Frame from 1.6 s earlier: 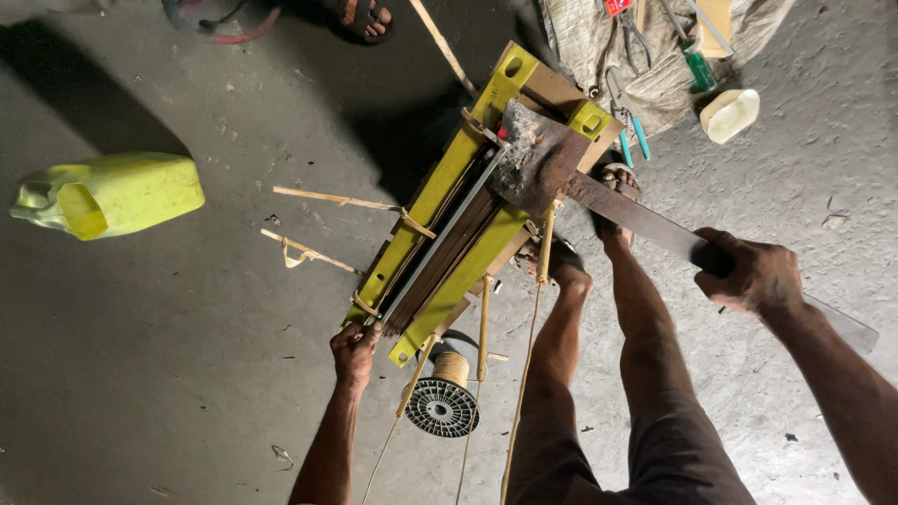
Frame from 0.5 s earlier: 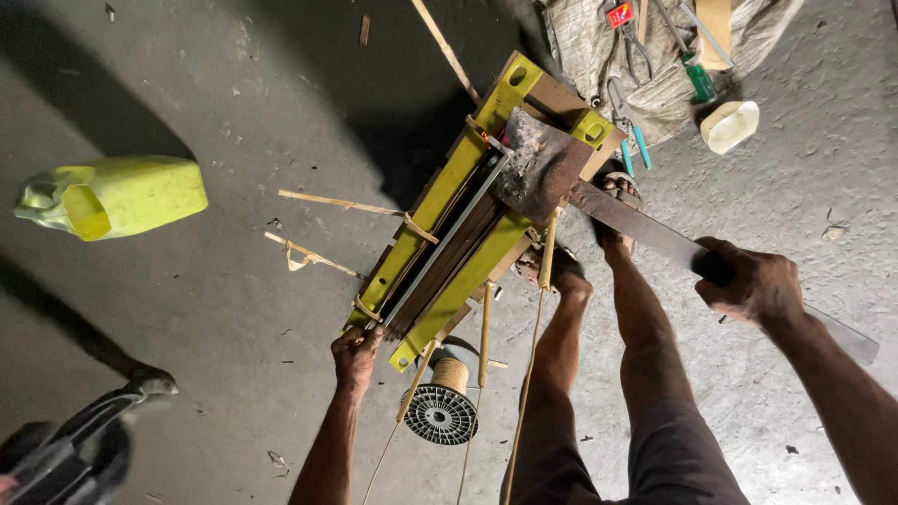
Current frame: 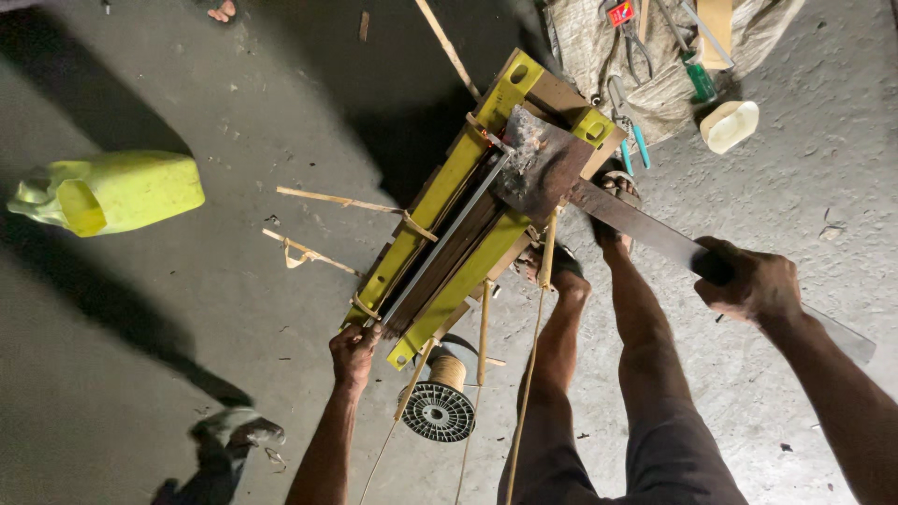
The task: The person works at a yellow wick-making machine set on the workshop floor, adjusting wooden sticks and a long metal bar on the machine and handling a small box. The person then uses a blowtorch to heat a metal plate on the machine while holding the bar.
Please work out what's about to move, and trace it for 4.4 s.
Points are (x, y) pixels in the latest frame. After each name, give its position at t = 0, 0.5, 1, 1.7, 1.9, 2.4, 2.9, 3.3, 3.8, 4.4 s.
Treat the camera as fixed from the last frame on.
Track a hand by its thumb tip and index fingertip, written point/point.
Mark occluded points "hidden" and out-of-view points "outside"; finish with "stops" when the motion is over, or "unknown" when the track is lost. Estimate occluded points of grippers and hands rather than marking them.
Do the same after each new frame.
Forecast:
metal plate with long flat handle: (651, 233) (650, 232) (651, 231) (657, 239) (654, 247) (651, 244) (647, 236) (688, 199) (830, 207) (555, 327)
left hand: (378, 325)/(368, 343) (378, 324)/(369, 343) (379, 324)/(368, 339) (378, 329)/(372, 343) (379, 333)/(375, 347) (383, 337)/(378, 339) (384, 333)/(378, 346) (384, 321)/(377, 333) (381, 304)/(379, 307) (354, 300)/(351, 298)
right hand: (702, 282)/(699, 239) (702, 282)/(699, 238) (704, 281)/(701, 238) (700, 280)/(704, 244) (703, 287)/(705, 251) (707, 285)/(706, 250) (708, 278)/(705, 243) (780, 258)/(776, 224) (756, 339)/(761, 298) (604, 392)/(608, 353)

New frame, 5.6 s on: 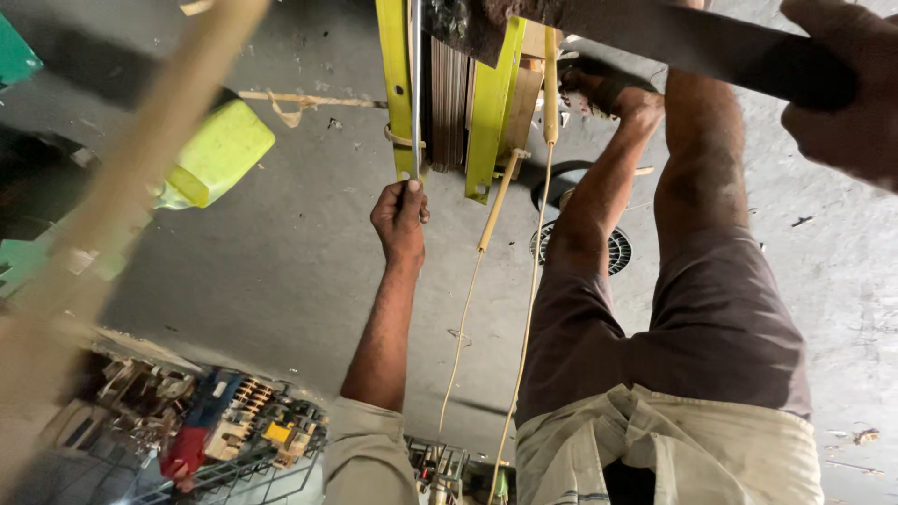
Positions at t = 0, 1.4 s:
metal plate with long flat handle: (659, 31) outside
left hand: (414, 184)/(417, 194) (427, 171)/(430, 183)
right hand: (800, 107)/(797, 29) (773, 30)/outside

